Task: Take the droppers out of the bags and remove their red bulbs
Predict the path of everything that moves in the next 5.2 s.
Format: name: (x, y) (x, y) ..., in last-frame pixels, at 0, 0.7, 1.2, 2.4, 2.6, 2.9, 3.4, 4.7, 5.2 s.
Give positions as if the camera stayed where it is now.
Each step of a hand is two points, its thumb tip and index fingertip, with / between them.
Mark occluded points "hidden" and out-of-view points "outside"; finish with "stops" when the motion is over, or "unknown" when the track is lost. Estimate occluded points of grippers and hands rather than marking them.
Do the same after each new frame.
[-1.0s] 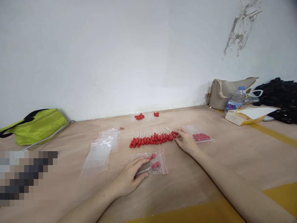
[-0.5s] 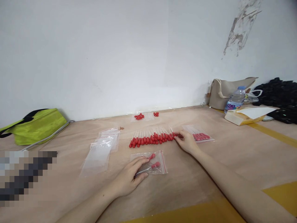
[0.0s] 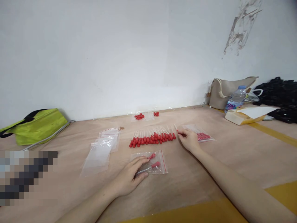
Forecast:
clear zip bag: (150, 163) (151, 164) (152, 165) (150, 165) (150, 165) (150, 165) (150, 164) (145, 167) (137, 162)
bunch of red-bulb droppers: (154, 162) (154, 162) (153, 162) (154, 164) (157, 165) (160, 164) (173, 156) (171, 134) (175, 135)
left hand: (146, 174)/(151, 160) (146, 170)/(152, 157) (145, 172)/(150, 158) (148, 172)/(150, 158) (148, 173)/(150, 158) (147, 173)/(151, 158) (145, 173)/(149, 159) (144, 157)/(142, 154) (140, 154)/(136, 155)
right hand: (180, 134)/(177, 132) (178, 135)/(177, 132) (170, 159)/(165, 161) (158, 171)/(156, 162) (159, 169)/(161, 163) (165, 170)/(164, 164) (176, 162)/(174, 157) (173, 136)/(168, 133) (195, 130)/(204, 126)

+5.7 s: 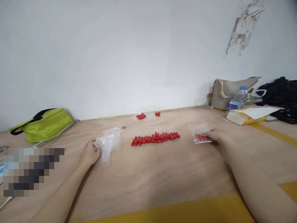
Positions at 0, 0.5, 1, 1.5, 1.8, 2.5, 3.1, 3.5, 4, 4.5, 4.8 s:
clear zip bag: (102, 149) (99, 154) stops
clear zip bag: (200, 134) (161, 153) (149, 161) (147, 167) (147, 167) (146, 166) (147, 165) (153, 164) (152, 161) stops
bunch of red-bulb droppers: (204, 138) (169, 159) (152, 162) (154, 166) (154, 166) (154, 164) (155, 163) (156, 163) (157, 161) stops
bunch of red-bulb droppers: (199, 137) (169, 151) (151, 155) (153, 161) (153, 161) (154, 160) (154, 157) (154, 156) stops
left hand: (100, 147)/(96, 141) (114, 139)/(111, 133) (158, 171)/(158, 149) (157, 154)/(161, 157) (157, 154)/(157, 158) (156, 155)/(159, 156) (152, 150)/(155, 153) (147, 173)/(150, 155) (153, 167)/(155, 150) (153, 169)/(155, 152) (153, 168)/(156, 153)
right hand: (198, 132)/(204, 134) (169, 150)/(165, 142) (162, 160)/(160, 149) (159, 161)/(163, 150) (161, 161)/(162, 153) (163, 159)/(158, 161) (165, 159)/(165, 163) (162, 158)/(158, 158) (162, 166)/(161, 159) (163, 168)/(162, 159) (163, 167)/(160, 161)

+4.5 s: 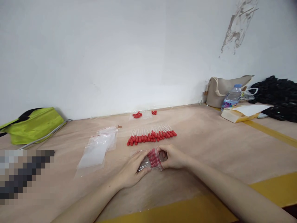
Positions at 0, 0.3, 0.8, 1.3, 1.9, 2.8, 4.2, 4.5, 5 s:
clear zip bag: (148, 162) (148, 162) (151, 161) (150, 160) (151, 160) (151, 161) (152, 162) (151, 163) (146, 168)
bunch of red-bulb droppers: (154, 161) (156, 161) (167, 152) (184, 126) (164, 130) (163, 133) stops
bunch of red-bulb droppers: (152, 154) (152, 155) (153, 153) (153, 153) (153, 153) (153, 153) (184, 120) (171, 132) (170, 133)
left hand: (149, 169)/(151, 152) (150, 168)/(153, 153) (149, 169)/(152, 153) (150, 169)/(153, 152) (150, 169)/(153, 153) (150, 169)/(151, 153) (150, 171)/(157, 161) (149, 155)/(150, 152) (144, 155)/(141, 157)
right hand: (160, 167)/(158, 158) (159, 167)/(157, 161) (171, 151)/(170, 147) (186, 125)/(187, 123) (165, 134)/(161, 134) (156, 156)/(156, 153) (186, 122)/(186, 119) (173, 130)/(167, 128) (172, 130)/(170, 128)

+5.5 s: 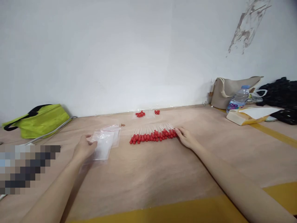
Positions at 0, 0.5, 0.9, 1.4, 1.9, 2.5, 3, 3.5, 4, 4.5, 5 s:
clear zip bag: (120, 158) (98, 151) (90, 154) (91, 150) stops
red rubber bulb: hidden hidden hidden (164, 129) (156, 143) (149, 147) (144, 151) (144, 152) (144, 153) (144, 151) (138, 147)
clear glass dropper tube: hidden hidden hidden (159, 125) (147, 132) (155, 148) (151, 151) (151, 152) (151, 153) (151, 152) (158, 146)
right hand: (176, 130)/(174, 132) (176, 130)/(174, 131) (163, 130)/(166, 127) (164, 129)/(163, 127) (158, 140)/(159, 135) (156, 148)/(155, 140) (153, 150)/(152, 151) (154, 152)/(156, 156) (155, 153)/(157, 156) (156, 152)/(158, 155) (159, 147)/(157, 148)

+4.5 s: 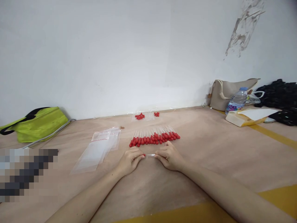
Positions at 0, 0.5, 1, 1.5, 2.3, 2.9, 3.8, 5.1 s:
red rubber bulb: (144, 155) (138, 151) (138, 155) (147, 152) stops
clear glass dropper tube: (151, 155) (158, 149) (154, 156) (154, 156) (154, 156) (154, 156) (154, 156) (152, 154)
red rubber bulb: hidden (132, 142) (132, 142) (132, 142) (134, 139) (146, 152) (138, 156) (140, 148)
clear glass dropper tube: hidden (135, 134) (135, 134) (135, 134) (139, 130) (154, 153) stops
left hand: (143, 155)/(144, 160) (137, 154)/(140, 150) (140, 156)/(140, 155) (134, 143)/(134, 142) (133, 142)/(133, 142) (146, 157)/(149, 150) (140, 157)/(141, 159) (144, 153)/(146, 154)
right hand: (157, 155)/(158, 158) (159, 150)/(157, 151) (150, 168)/(154, 159) (149, 170)/(152, 159) (159, 147)/(158, 141) (156, 154)/(153, 152) (159, 155)/(160, 158) (152, 164)/(154, 151)

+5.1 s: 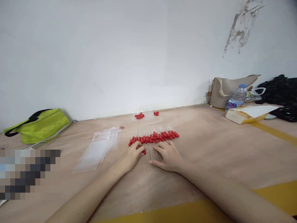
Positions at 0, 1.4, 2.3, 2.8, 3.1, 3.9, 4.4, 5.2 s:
red rubber bulb: (144, 152) (121, 149) stops
red rubber bulb: (139, 147) (125, 150) stops
red rubber bulb: (131, 142) (131, 142) (128, 135) (148, 154) (148, 156) (132, 150) (126, 152) (128, 153)
clear glass dropper tube: (134, 134) (134, 134) (132, 126) (154, 153) (154, 155) (158, 151) (159, 149) (157, 153)
left hand: (143, 152)/(145, 153) (127, 152)/(126, 142) (130, 136)/(128, 141) (144, 155)/(145, 155) (149, 158)/(149, 156) (131, 150)/(134, 150) (123, 151)/(121, 150) (127, 150)/(119, 149)
right hand: (151, 162)/(153, 150) (153, 157)/(156, 149) (158, 147)/(158, 142) (157, 152)/(155, 150) (158, 155)/(158, 156) (164, 152)/(161, 151) (166, 150)/(165, 151) (155, 160)/(157, 155)

